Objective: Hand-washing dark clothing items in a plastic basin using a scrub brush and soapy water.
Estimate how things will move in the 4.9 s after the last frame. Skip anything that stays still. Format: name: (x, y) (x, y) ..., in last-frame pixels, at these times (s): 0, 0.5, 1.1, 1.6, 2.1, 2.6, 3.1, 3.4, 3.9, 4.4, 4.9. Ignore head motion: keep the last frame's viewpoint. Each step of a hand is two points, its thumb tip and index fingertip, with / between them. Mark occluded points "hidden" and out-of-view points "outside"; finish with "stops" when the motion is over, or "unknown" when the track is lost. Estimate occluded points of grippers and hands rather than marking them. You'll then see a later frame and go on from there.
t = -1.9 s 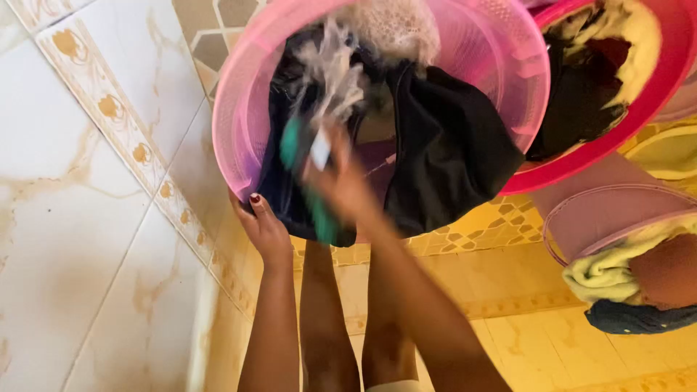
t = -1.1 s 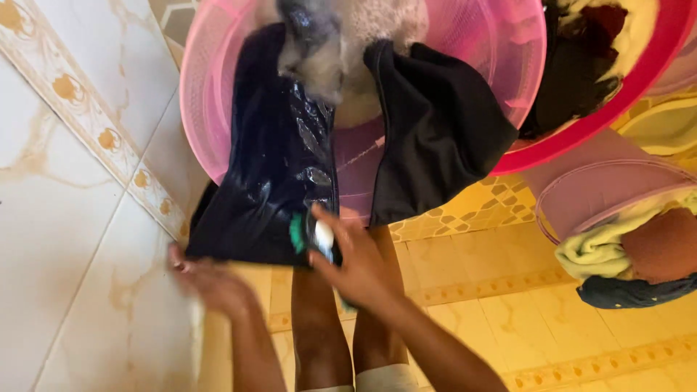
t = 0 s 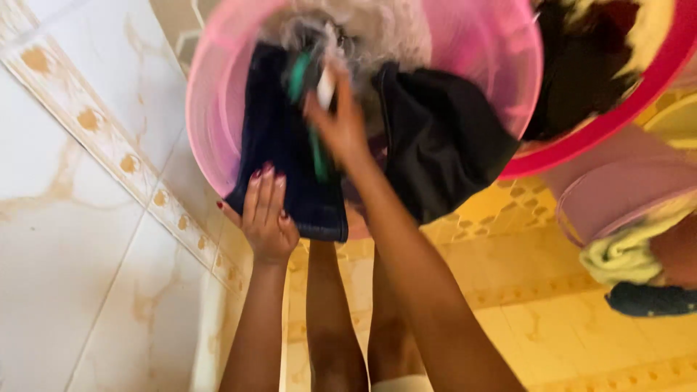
scrub brush with green bristles: (318, 114) (317, 99) (332, 258) (342, 255) (345, 252) (352, 241) (333, 133) (312, 143) (286, 130) (288, 90) (320, 168)
dark navy garment: (300, 169) (301, 165) (317, 155) (319, 156) (314, 154) (302, 148) (290, 160) (283, 168) (295, 185) (299, 169) (285, 164)
left hand: (285, 204)/(288, 175) (279, 198)/(264, 168) (286, 211)/(270, 180) (280, 180)/(260, 153) (248, 163)/(247, 168) (312, 218)/(287, 198) (282, 219)/(237, 222) (288, 218)/(245, 221) (259, 196)/(236, 168) (266, 194)/(240, 168) (250, 184)/(221, 182)
right hand: (305, 98)/(325, 55) (300, 86)/(319, 43) (318, 262)/(324, 214) (327, 253)/(348, 201) (338, 234)/(330, 218) (338, 248)/(358, 193) (321, 121)/(343, 87) (300, 146)/(312, 112) (273, 101)/(290, 70) (272, 67)/(293, 43) (300, 161)/(309, 118)

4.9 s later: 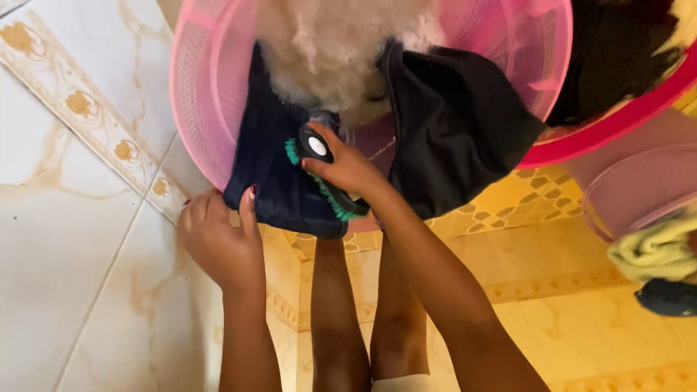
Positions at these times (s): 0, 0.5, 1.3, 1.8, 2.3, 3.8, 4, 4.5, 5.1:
scrub brush with green bristles: (322, 170) (316, 285) (314, 166) (307, 197) (303, 80) (248, 158) (283, 126) (294, 135) (252, 174)
dark navy garment: (283, 169) (290, 174) (279, 179) (262, 172) (277, 178) (300, 181) (279, 184) (278, 185) (307, 186)
left hand: (249, 191)/(219, 191) (263, 246)/(212, 245) (252, 194)/(242, 194) (251, 198)/(239, 195) (249, 194)/(226, 191) (219, 185)/(189, 171) (216, 185)/(177, 179) (216, 184)/(175, 180) (221, 177)/(191, 163)
right hand: (301, 164)/(310, 119) (302, 288)/(304, 230) (298, 148)/(314, 116) (290, 182)/(301, 143) (296, 93)/(312, 57) (240, 135)/(265, 102) (271, 96)/(295, 87) (282, 111)/(300, 103) (250, 151)/(269, 113)

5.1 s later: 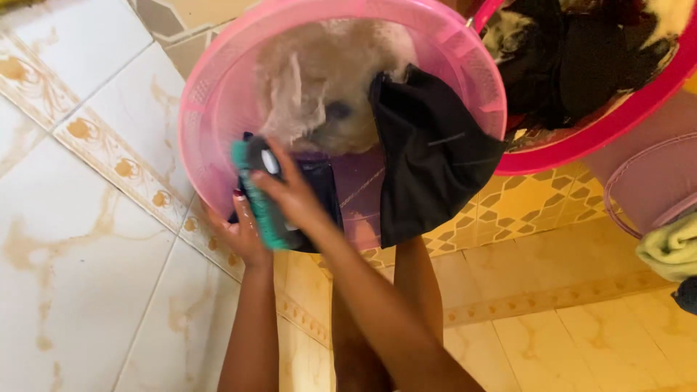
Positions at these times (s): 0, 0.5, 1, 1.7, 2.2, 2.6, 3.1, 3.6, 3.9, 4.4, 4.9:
scrub brush with green bristles: (265, 191) (307, 231) (315, 217) (291, 72) (276, 344) (267, 379) (346, 280) (354, 297) stops
dark navy garment: (316, 196) (279, 185) (269, 190) (282, 196) (277, 194) (284, 192) (284, 190) (282, 188) (282, 189) (281, 190) (281, 197)
left hand: (235, 197)/(206, 188) (237, 195)/(199, 194) (238, 192)/(193, 189) (229, 192)/(183, 188) (232, 190)/(185, 182) (231, 184)/(185, 176) (228, 184)/(185, 174) stops
right hand: (259, 168)/(273, 129) (292, 217)/(301, 172) (303, 211)/(304, 169) (280, 98)/(291, 54) (302, 376)/(269, 329) outside/(289, 383) (370, 266)/(324, 279) (382, 289)/(332, 309) stops

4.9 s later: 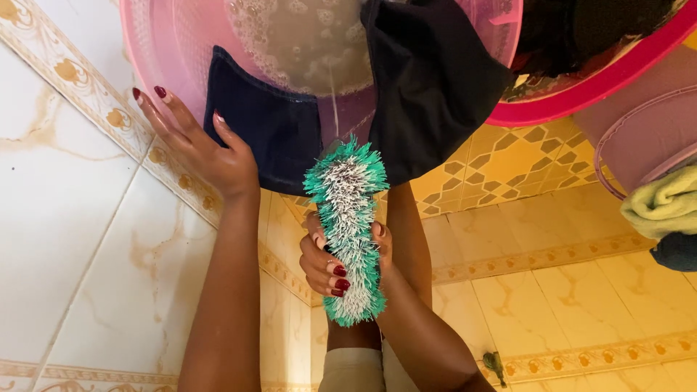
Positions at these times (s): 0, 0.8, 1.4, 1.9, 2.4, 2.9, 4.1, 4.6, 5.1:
scrub brush with green bristles: (348, 231) (302, 169) (253, 203) (219, 226) (240, 111) (239, 128) (211, 132) (223, 125) (264, 149)
dark navy garment: (272, 128) (264, 127) (269, 128) (276, 139) (288, 126) (297, 128) (289, 143) (291, 133) (239, 140)
left hand: (210, 110)/(162, 88) (208, 113)/(161, 90) (207, 114)/(154, 93) (197, 128)/(161, 113) (199, 142)/(159, 121) (200, 145)/(167, 123) (197, 145)/(157, 122) (193, 156)/(153, 133) (203, 138)/(142, 128)
right hand: (382, 227)/(327, 242) (317, 168)/(308, 152) unknown

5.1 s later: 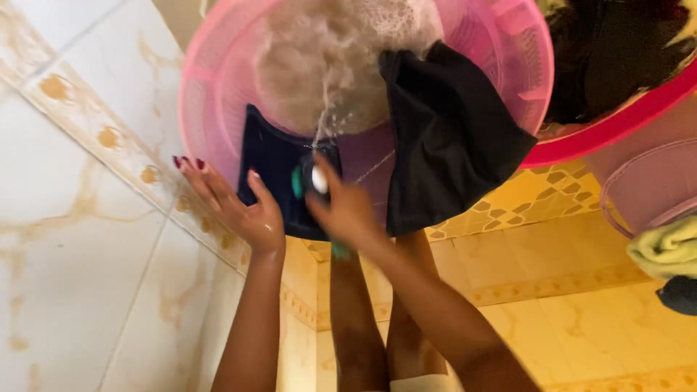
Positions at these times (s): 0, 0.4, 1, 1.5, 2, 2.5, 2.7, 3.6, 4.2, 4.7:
scrub brush with green bristles: (319, 198) (328, 182) (333, 33) (309, 140) (300, 110) outside stops
dark navy garment: (283, 174) (286, 177) (302, 169) (288, 172) (300, 182) (311, 148) (322, 165) (461, 146) (426, 106) (428, 117)
left hand: (250, 169)/(203, 162) (246, 167)/(205, 153) (250, 162)/(207, 148) (245, 173)/(204, 156) (246, 173)/(205, 158) (265, 143)/(227, 138) (268, 216)/(260, 233) (416, 294)/(421, 290) (334, 185)/(323, 173) (328, 182)/(289, 182)
right hand: (310, 193)/(319, 147) (316, 159)/(331, 117) (321, 57)/(352, 17) (297, 124)/(318, 95) (287, 86)/(307, 62) (332, 125)/(356, 116) (346, 132)/(348, 129) (533, 222)/(494, 176) (334, 122)/(319, 85) (358, 144)/(347, 120)

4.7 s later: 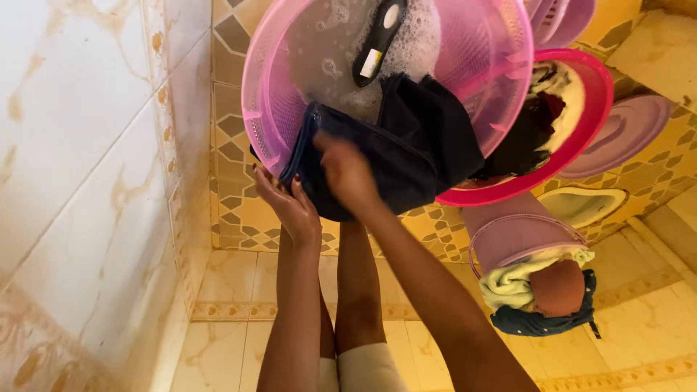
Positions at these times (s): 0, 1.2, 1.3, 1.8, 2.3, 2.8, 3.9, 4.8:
scrub brush with green bristles: (379, 41) (296, 239) (295, 202) (299, 193) (293, 147) (332, 193) (315, 210) (324, 162)
dark navy garment: (387, 152) (380, 162) (382, 160) (391, 166) (393, 166) (400, 159) (400, 170) (398, 158)
left hand: (294, 178)/(258, 168) (279, 192)/(262, 183) (277, 191)/(258, 182) (275, 194)/(257, 183) (270, 196)/(259, 179) (294, 176)/(263, 163) (267, 201)/(277, 175) (290, 200)/(278, 180)
right hand: (327, 155)/(324, 133) (287, 256)/(305, 192) (288, 195)/(310, 149) (293, 169)/(312, 134) (291, 127)/(316, 106) (321, 188)/(337, 149) (307, 181)/(332, 134) (319, 162)/(327, 129)

